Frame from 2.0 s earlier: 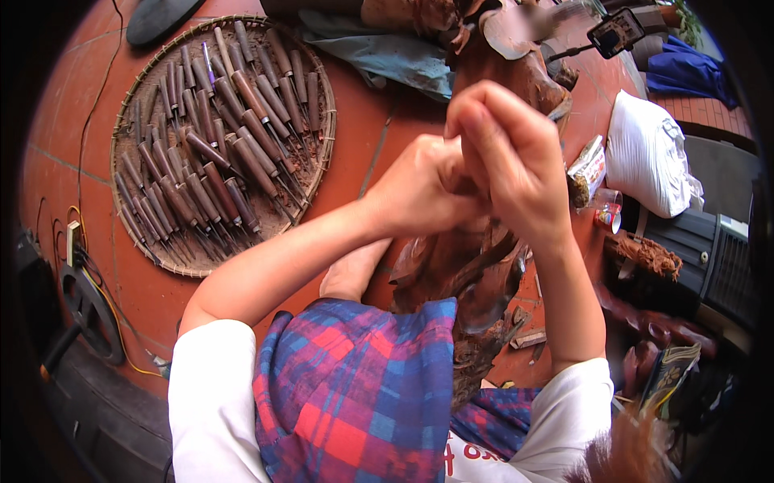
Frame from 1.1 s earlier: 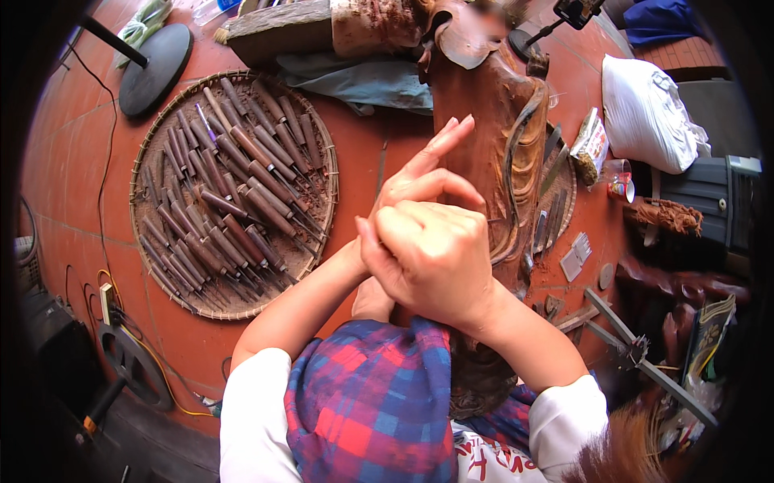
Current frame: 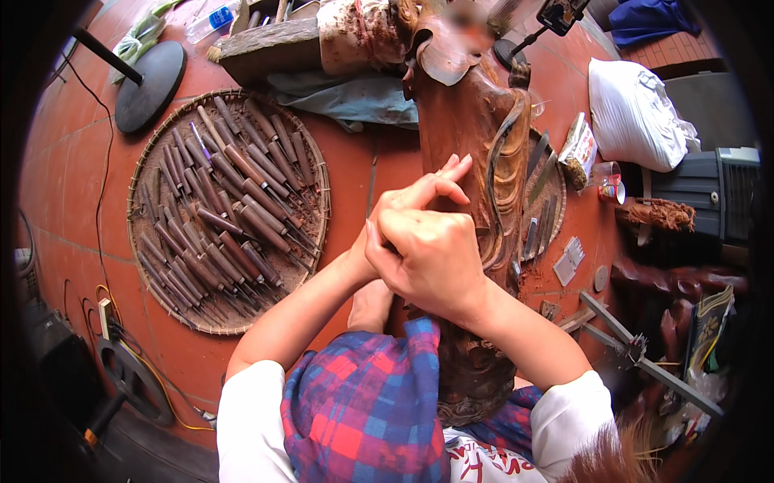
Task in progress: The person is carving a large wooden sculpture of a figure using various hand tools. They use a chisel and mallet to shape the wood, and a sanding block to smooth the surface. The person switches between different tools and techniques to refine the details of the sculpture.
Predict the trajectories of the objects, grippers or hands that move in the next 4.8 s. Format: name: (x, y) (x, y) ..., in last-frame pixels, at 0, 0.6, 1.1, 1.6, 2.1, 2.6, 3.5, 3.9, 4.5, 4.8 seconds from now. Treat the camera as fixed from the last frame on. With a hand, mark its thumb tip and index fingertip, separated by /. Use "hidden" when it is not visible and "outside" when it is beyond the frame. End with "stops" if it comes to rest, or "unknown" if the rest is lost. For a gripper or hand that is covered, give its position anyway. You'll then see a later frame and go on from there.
left hand: (448, 216)/(456, 201) (450, 218)/(456, 195) (451, 226)/(451, 191) (443, 193)/(452, 183) (473, 200)/(436, 201) (472, 225)/(464, 200) (476, 226)/(468, 201) (474, 213)/(461, 179) (473, 209)/(464, 182) (474, 206)/(464, 187)
right hand: (369, 224)/(392, 230) (367, 217)/(390, 222) (356, 228)/(382, 229) (347, 206)/(370, 206) (397, 140)/(397, 174) (413, 137)/(434, 186) (412, 161)/(437, 205) (419, 125)/(430, 169) (430, 127)/(434, 169) (415, 130)/(424, 164)

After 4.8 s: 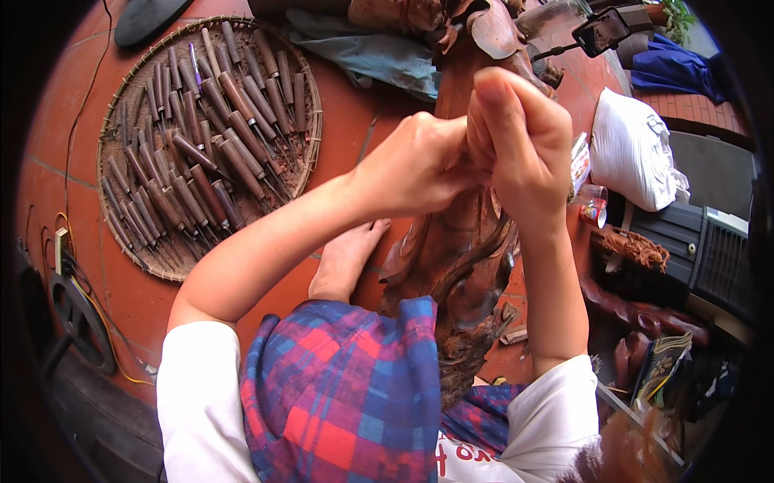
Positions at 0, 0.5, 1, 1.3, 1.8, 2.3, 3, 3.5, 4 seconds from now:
flat metal scraper blade: hidden hidden hidden (470, 207) (474, 208) (478, 210) (474, 213) (469, 187) (476, 199)
left hand: (487, 186)/(479, 164) (479, 189)/(472, 168) (443, 205)/(463, 185) (458, 194)/(463, 188) (458, 178)/(456, 168) (466, 222)/(473, 156) (456, 212)/(459, 168) (462, 196)/(451, 156) (458, 201)/(453, 163)
right hand: (471, 83)/(462, 124) (467, 80)/(462, 126) (317, 227)/(371, 210) (330, 209)/(361, 199) (349, 194)/(381, 199) (356, 219)/(385, 223) (356, 201)/(379, 202) (345, 191)/(371, 183) (355, 183)/(381, 181)

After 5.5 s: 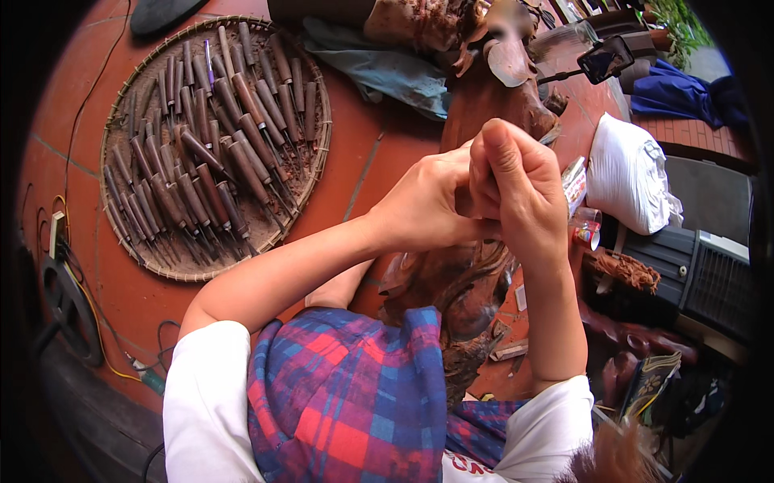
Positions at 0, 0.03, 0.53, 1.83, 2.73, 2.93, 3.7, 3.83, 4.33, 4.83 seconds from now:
flat metal scraper blade: hidden hidden hidden hidden hidden hidden hidden hidden (487, 236) (474, 155)
left hand: (496, 231)/(489, 201) (493, 228)/(487, 195) (488, 209)/(491, 163) (479, 219)/(487, 174) (481, 219)/(484, 178) (481, 217)/(487, 181) (463, 193)/(461, 180) (464, 226)/(463, 214) (466, 239)/(468, 194) (477, 193)/(477, 189)
right hand: (488, 127)/(475, 174) (487, 125)/(475, 173) (487, 123)/(474, 157) (474, 152)/(466, 182) (485, 126)/(481, 174) (492, 130)/(483, 174) (445, 115)/(449, 143) (352, 214)/(402, 201) (354, 197)/(395, 204) (479, 173)/(464, 124)

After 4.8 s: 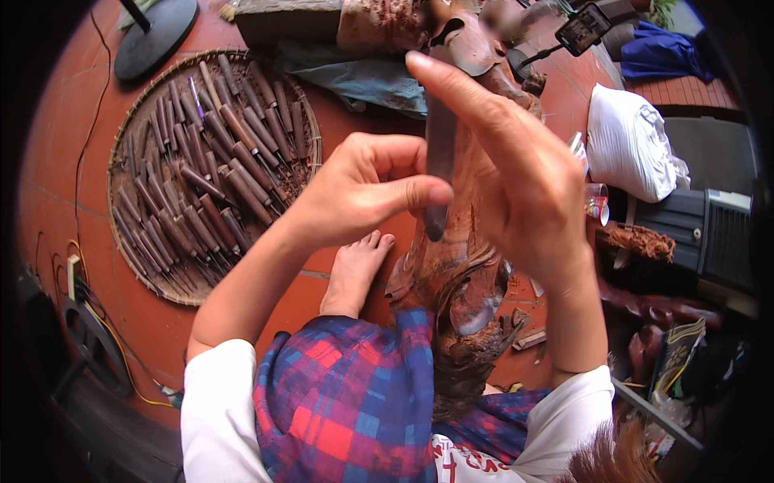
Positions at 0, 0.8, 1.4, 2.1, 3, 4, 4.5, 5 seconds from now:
flat metal scraper blade: (439, 151) (464, 163) (451, 149) (454, 180) (457, 185) (452, 150) (457, 160) (462, 185)
left hand: (451, 187)/(453, 183) (475, 215)/(479, 175) (467, 203)/(458, 176) (470, 210)/(462, 183) (471, 217)/(471, 182) (468, 199)/(455, 182) (472, 205)/(463, 185) (465, 215)/(467, 191)
right hand: (445, 168)/(418, 124) (476, 192)/(464, 182) (475, 183)/(466, 169) (481, 182)/(469, 173) (487, 190)/(469, 186) (481, 183)/(458, 176) (483, 190)/(468, 184) (481, 201)/(463, 194)

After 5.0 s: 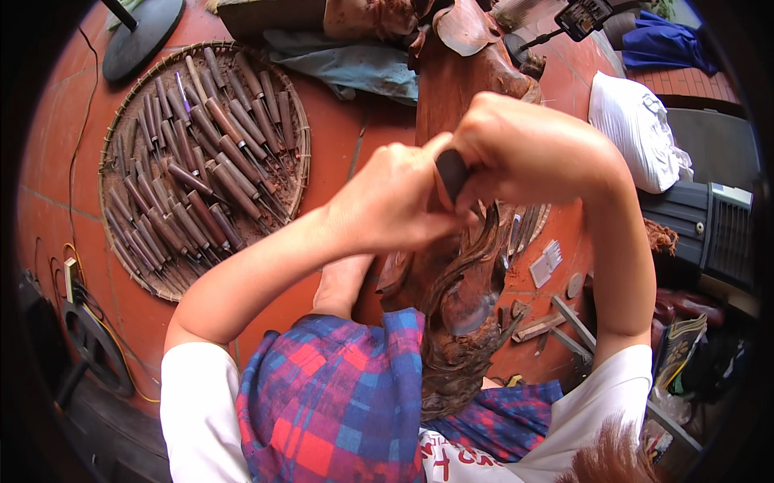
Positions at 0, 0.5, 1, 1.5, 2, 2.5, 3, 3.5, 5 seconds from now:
flat metal scraper blade: (452, 175) (454, 165) (457, 130) (451, 155) (562, 230) (487, 234) hidden hidden hidden
left hand: (458, 207)/(458, 181) (460, 206)/(459, 176) (455, 192)/(459, 164) (460, 190)/(467, 161) (237, 167)/(234, 150) (194, 217)/(195, 216) (173, 232)/(174, 234) (151, 223)/(150, 225) (524, 349)/(525, 314)
right hand: (474, 192)/(454, 185) (477, 192)/(456, 182) (479, 181)/(457, 166) (482, 178)/(467, 164) (561, 227)/(565, 223) (490, 232)/(494, 230) (545, 326)/(555, 321) (559, 319)/(571, 319) unknown

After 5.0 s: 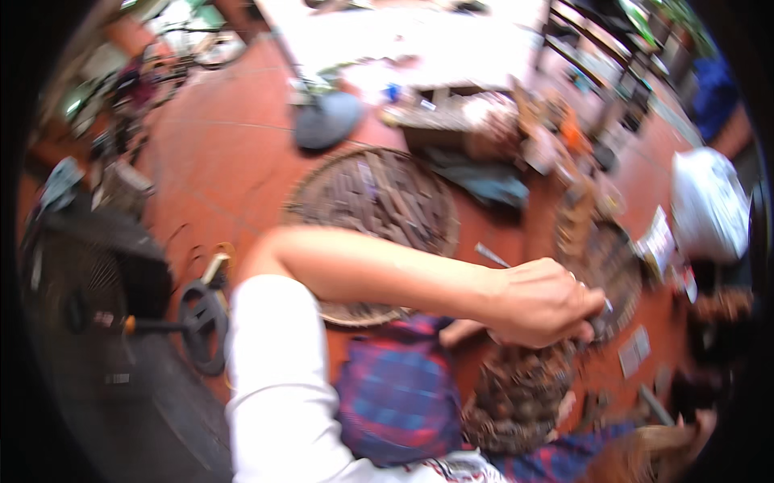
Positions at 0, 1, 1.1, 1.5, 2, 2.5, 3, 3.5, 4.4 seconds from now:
narrow carving chisel: (498, 261) (542, 343) (546, 344) (547, 348) (524, 330) (530, 318) (545, 328) (554, 326) (550, 318)
wooden stick mallet: hidden (594, 418) (597, 417) (596, 424) (573, 461) (573, 460) (590, 431) stops
left hand: (570, 333)/(571, 311) (533, 408)/(521, 391) (536, 409)/(526, 392) (537, 415)/(534, 391) (525, 412)/(516, 389) (532, 402)/(524, 379) (555, 398)/(537, 387) (562, 394)/(545, 382) (558, 385)/(540, 376)

